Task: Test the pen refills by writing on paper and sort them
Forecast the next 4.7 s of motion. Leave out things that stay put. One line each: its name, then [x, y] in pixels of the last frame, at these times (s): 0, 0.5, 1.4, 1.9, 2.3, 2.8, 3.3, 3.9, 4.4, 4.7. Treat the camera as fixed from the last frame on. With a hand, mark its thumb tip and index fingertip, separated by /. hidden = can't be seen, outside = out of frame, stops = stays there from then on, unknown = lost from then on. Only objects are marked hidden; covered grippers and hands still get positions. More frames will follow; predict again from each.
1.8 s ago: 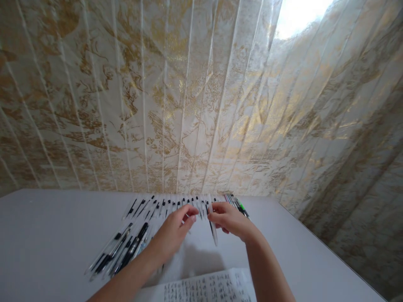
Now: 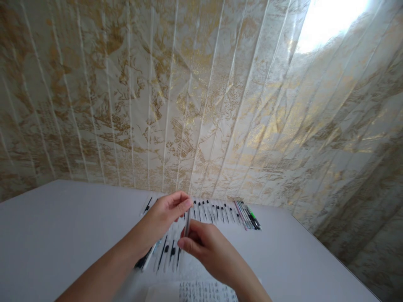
clear pen barrel with black end: [187, 226] [190, 218] [189, 216] [189, 217] [190, 217] [193, 215] [188, 218] [187, 220] [189, 222] [188, 224]
left hand: [195, 200]/[192, 209] [193, 201]/[194, 206] [195, 217]/[201, 220] [195, 217]/[200, 222] [197, 217]/[203, 219] [196, 215]/[202, 223] [191, 212]/[193, 223] [197, 217]/[186, 240] [196, 221]/[192, 239] [197, 221]/[193, 240]
right hand: [180, 242]/[189, 247] [202, 213]/[192, 213] [206, 216]/[201, 214] [204, 219]/[202, 221] [207, 208]/[214, 230] [206, 209]/[214, 225] [204, 216]/[207, 228] [206, 220]/[203, 226] [206, 222]/[206, 227] [207, 224]/[204, 227]

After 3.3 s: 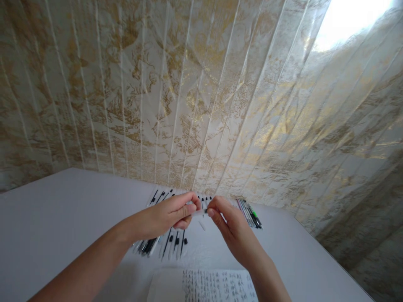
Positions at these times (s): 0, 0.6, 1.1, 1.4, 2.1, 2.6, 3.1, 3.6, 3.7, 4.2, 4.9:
clear pen barrel with black end: [194, 211] [193, 214] [195, 215] [195, 217] [197, 215] [196, 214] [197, 216] [197, 214] [196, 214] [196, 215] [216, 204]
left hand: [197, 206]/[199, 216] [204, 211]/[193, 231] [203, 215]/[197, 232] [204, 215]/[198, 232] [204, 218]/[199, 228] [205, 217]/[199, 227] [204, 217]/[197, 228] [205, 216]/[198, 228] [205, 216]/[197, 227] [204, 217]/[197, 228] [210, 198]/[216, 205]
right hand: [210, 211]/[212, 222] [211, 214]/[209, 220] [212, 216]/[212, 221] [212, 218]/[209, 221] [207, 213]/[209, 222] [207, 209]/[212, 223] [210, 206]/[217, 225] [209, 206]/[216, 224] [208, 208]/[218, 225] [207, 207]/[216, 223] [206, 205]/[206, 215]

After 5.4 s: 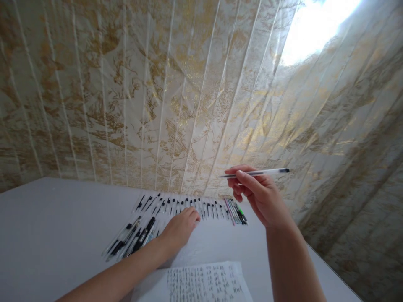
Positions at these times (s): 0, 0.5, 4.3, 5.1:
clear pen barrel with black end: [257, 173] [193, 281] hidden hidden
black ink refill: [168, 243] [168, 243] [168, 243] [184, 235]
right hand: [233, 173]/[223, 176] [174, 288]/[178, 286] [177, 237]/[180, 233] [190, 248]/[187, 238]

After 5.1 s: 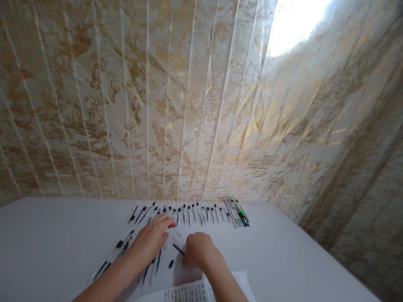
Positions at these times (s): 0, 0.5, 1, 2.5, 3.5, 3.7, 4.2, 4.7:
clear pen barrel with black end: [184, 250] [207, 243] [209, 235] [179, 243] [177, 218] [177, 218] [175, 219] [175, 221]
black ink refill: [179, 251] [187, 253] [183, 225] [160, 233] hidden hidden hidden hidden
left hand: [164, 236]/[175, 233] [177, 245]/[184, 246] [175, 220]/[176, 228] [155, 227]/[155, 233] [177, 223]/[180, 232] [176, 222]/[180, 229] stops
right hand: [190, 262]/[186, 251] [206, 246]/[207, 248] [215, 245]/[217, 243] [189, 260]/[192, 255] [189, 214]/[189, 212] [189, 214]/[189, 213] [188, 221]/[185, 210] [188, 223]/[185, 223]

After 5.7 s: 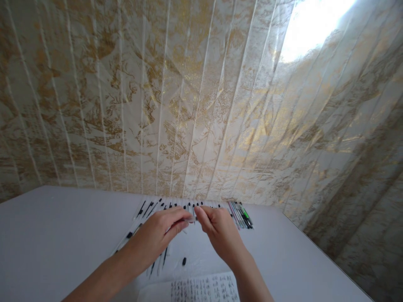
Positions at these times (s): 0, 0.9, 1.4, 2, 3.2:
clear pen barrel with black end: [186, 219] [184, 220] [184, 218] [182, 218] [190, 204]
left hand: [189, 222]/[193, 224] [189, 221]/[193, 225] [188, 220]/[192, 226] [186, 219]/[191, 223] [188, 195]/[197, 198]
right hand: [196, 208]/[207, 228] [195, 205]/[204, 225] [198, 206]/[199, 217] [195, 210]/[197, 219] [179, 216]/[181, 224]

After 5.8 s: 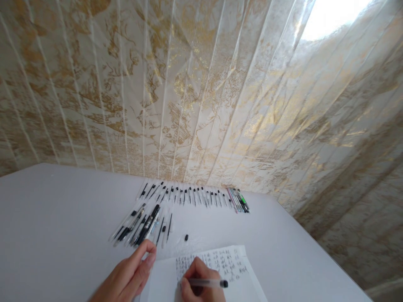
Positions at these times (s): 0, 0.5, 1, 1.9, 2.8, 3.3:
clear pen barrel with black end: [205, 283] [205, 284] [209, 279] [184, 227] [248, 196] hidden
sheet of paper with handwriting: [201, 275] [201, 275] [201, 275] [201, 275] [197, 267] [196, 266]
right hand: [183, 285]/[189, 288] [184, 286]/[189, 288] [183, 281]/[191, 285] [172, 229]/[172, 233] [246, 197]/[247, 202] [246, 201]/[248, 199]

